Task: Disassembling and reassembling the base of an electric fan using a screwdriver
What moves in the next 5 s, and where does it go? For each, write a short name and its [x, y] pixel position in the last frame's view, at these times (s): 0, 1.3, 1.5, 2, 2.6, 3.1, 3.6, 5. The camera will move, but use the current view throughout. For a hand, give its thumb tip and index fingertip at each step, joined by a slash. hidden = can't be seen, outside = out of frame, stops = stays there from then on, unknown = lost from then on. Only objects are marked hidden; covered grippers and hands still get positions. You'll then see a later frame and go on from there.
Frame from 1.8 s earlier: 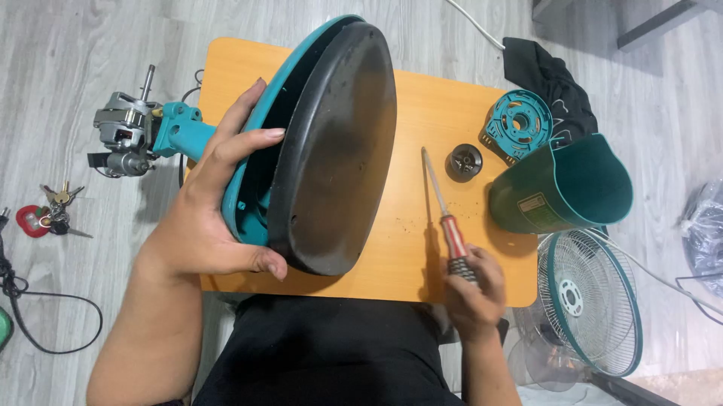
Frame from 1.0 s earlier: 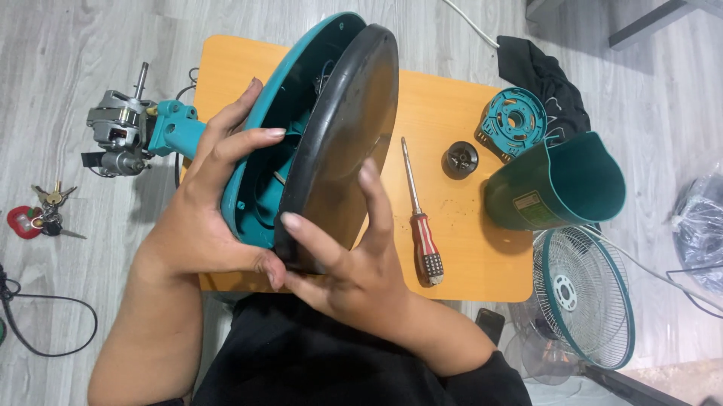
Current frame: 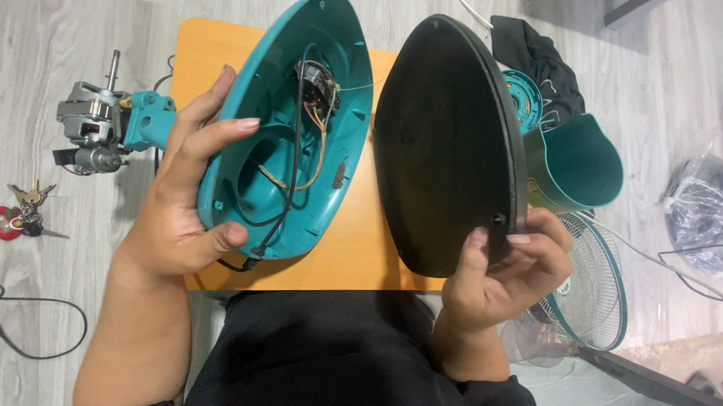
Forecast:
teal fan body with motor: [277, 135] [291, 130] [290, 131] [288, 131] stops
black base cover: [447, 147] [474, 156] [475, 158] [476, 158] [477, 159] [467, 162] [464, 163] [456, 173]
left hand: [239, 235]/[252, 127] [252, 214]/[246, 132] stops
right hand: [483, 236]/[519, 246] [490, 247]/[552, 249] [483, 252]/[552, 250] [490, 258]/[572, 248] [495, 262]/[572, 244] [497, 261]/[577, 263] [491, 264]/[562, 279] [457, 278]/[545, 272]

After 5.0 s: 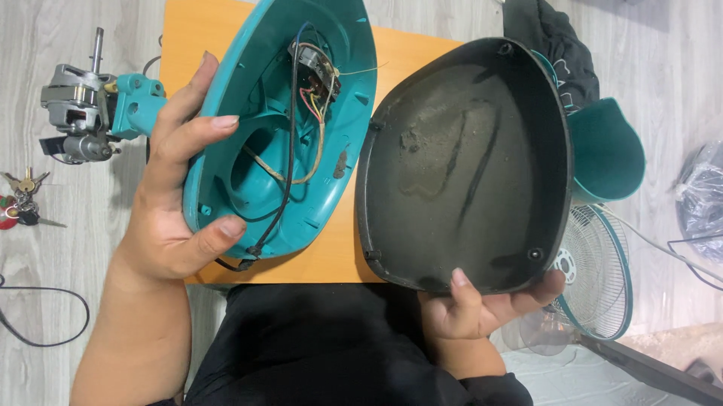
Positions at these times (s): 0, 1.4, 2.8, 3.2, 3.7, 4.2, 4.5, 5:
teal fan body with motor: [271, 124] [197, 142] [121, 135] [126, 137] [191, 161] [110, 145] [94, 150] [94, 152]
black base cover: [463, 167] [291, 130] [261, 144] [250, 163] [293, 213] [276, 202] [269, 190] [230, 200]
left hand: [235, 219]/[233, 127] [132, 264]/[205, 92] [194, 283]/[206, 134] [190, 321]/[205, 136] [127, 270]/[202, 113] [131, 264]/[207, 116] [122, 272]/[208, 117] [120, 278]/[207, 116]
right hand: [462, 278]/[558, 276] [229, 292]/[262, 254] [277, 286]/[300, 209] [234, 188]/[211, 111] [296, 160]/[305, 138] [269, 115]/[322, 124] [237, 96]/[290, 107] [183, 119]/[211, 107]

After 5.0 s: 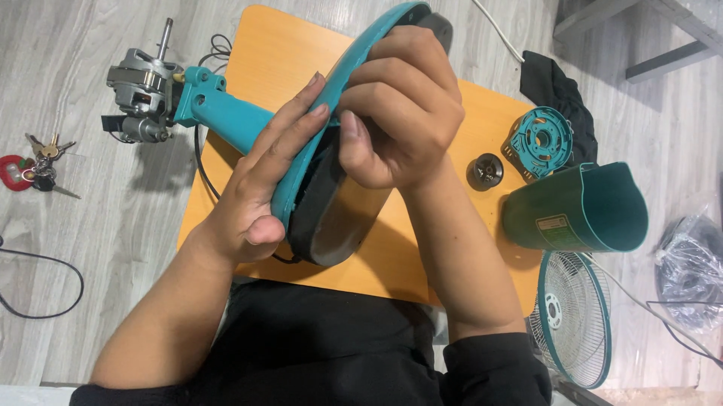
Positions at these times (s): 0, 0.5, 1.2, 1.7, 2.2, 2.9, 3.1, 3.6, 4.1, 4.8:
teal fan body with motor: [249, 126] [253, 125] [250, 127] [271, 118] [273, 120] [308, 132] [318, 99] [299, 121] [312, 126] [349, 115]
black base cover: [350, 186] [350, 170] [345, 164] [381, 134] [370, 134] [366, 141] [377, 136] [367, 163] [372, 160] [409, 143]
left hand: [257, 237]/[327, 113] [340, 257]/[329, 116] [338, 231]/[327, 111] [341, 218]/[339, 115] [350, 226]/[335, 112] [306, 186]/[326, 84] [332, 117]/[357, 19] [310, 220]/[318, 88] [355, 200]/[372, 62] [384, 155]/[401, 20]
right hand: [348, 112]/[344, 107] [367, 107]/[417, 59] [372, 93]/[383, 56] [343, 278]/[390, 180] [334, 249]/[376, 184] [337, 251]/[366, 203] [336, 256]/[375, 198] [374, 224]/[432, 160] [369, 220]/[417, 167] [442, 263]/[457, 238]

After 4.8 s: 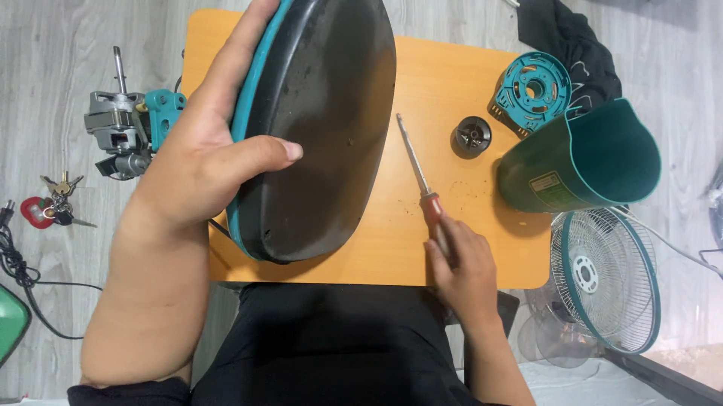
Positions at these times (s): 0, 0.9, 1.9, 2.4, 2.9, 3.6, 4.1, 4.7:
teal fan body with motor: [243, 113] [239, 119] [233, 124] [231, 129] [230, 127] [194, 143] [179, 153] [187, 152]
black base cover: [322, 130] [317, 125] [311, 118] [309, 120] [304, 118] [300, 113] [285, 115] [299, 125]
flag-pattern screwdriver: [429, 196] [466, 297] [458, 286] [445, 289] [442, 308] [479, 248] [489, 261] [519, 283]
left hand: [296, 148]/outside [284, 165]/[289, 73] [269, 193]/[279, 202] [193, 207]/[283, 211] [155, 191]/[294, 174] [328, 259]/[263, 166] [286, 225]/[254, 182] [297, 228]/[266, 171]
right hand: [432, 245]/[444, 217] [550, 351]/[585, 332] [556, 340]/[582, 318] [550, 351]/[583, 331] [514, 370]/[573, 317] [611, 299]/[654, 293] [625, 333]/[664, 286] [631, 341]/[606, 273]

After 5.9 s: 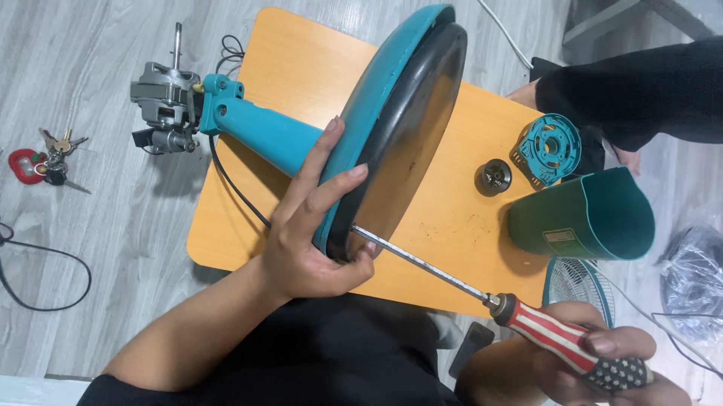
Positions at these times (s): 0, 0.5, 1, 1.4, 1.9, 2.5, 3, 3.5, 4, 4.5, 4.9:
teal fan body with motor: [294, 142] [282, 137] [276, 139] [275, 142] [281, 141] [288, 141] [289, 139] [291, 139] [293, 140] stops
black base cover: [403, 144] [416, 149] [391, 146] [387, 148] [392, 146] [397, 144] [397, 143] [398, 142] [403, 143] stops
flag-pattern screwdriver: [500, 307] [537, 302] [526, 300] [519, 304] [523, 325] [519, 315] [517, 318] [515, 314] [510, 313] [505, 311] [504, 317]
left hand: [366, 235]/[363, 174] [389, 277]/[358, 169] [390, 269]/[353, 173] [390, 267]/[356, 174] [392, 257]/[362, 175] [375, 240]/[369, 177] [373, 239]/[367, 176] [375, 237]/[368, 177] [369, 238]/[369, 173] stops
right hand: [574, 350]/[592, 354] [606, 313]/[634, 343] [584, 340]/[649, 366] [572, 342]/[638, 366] [611, 373]/[586, 368] [608, 400]/[662, 354] [585, 387]/[622, 334] [588, 394]/[628, 336] [582, 393]/[613, 339] [563, 377]/[618, 349] [562, 376]/[634, 367]

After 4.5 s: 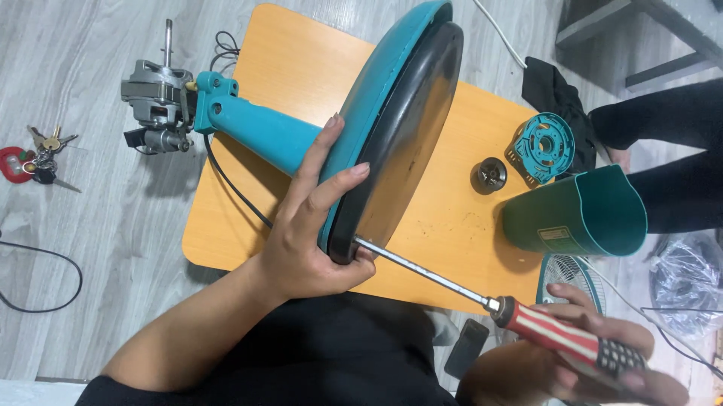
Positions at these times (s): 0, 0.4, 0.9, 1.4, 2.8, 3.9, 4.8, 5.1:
flag-pattern screwdriver: [500, 309] [499, 315] [494, 312] [493, 313] [490, 315] [477, 315] [478, 315] [484, 316]
left hand: [364, 237]/[366, 173] [364, 236]/[367, 173] [367, 236]/[365, 172] [365, 236]/[365, 173] [377, 251]/[379, 199] [372, 236]/[370, 187] [370, 237]/[367, 179] [370, 236]/[367, 180]
right hand: [557, 373]/[610, 345] [556, 372]/[626, 363] [562, 381]/[623, 352] [571, 355]/[596, 335] [544, 379]/[618, 371] [541, 373]/[559, 326] [549, 366]/[595, 336] [557, 382]/[598, 351]

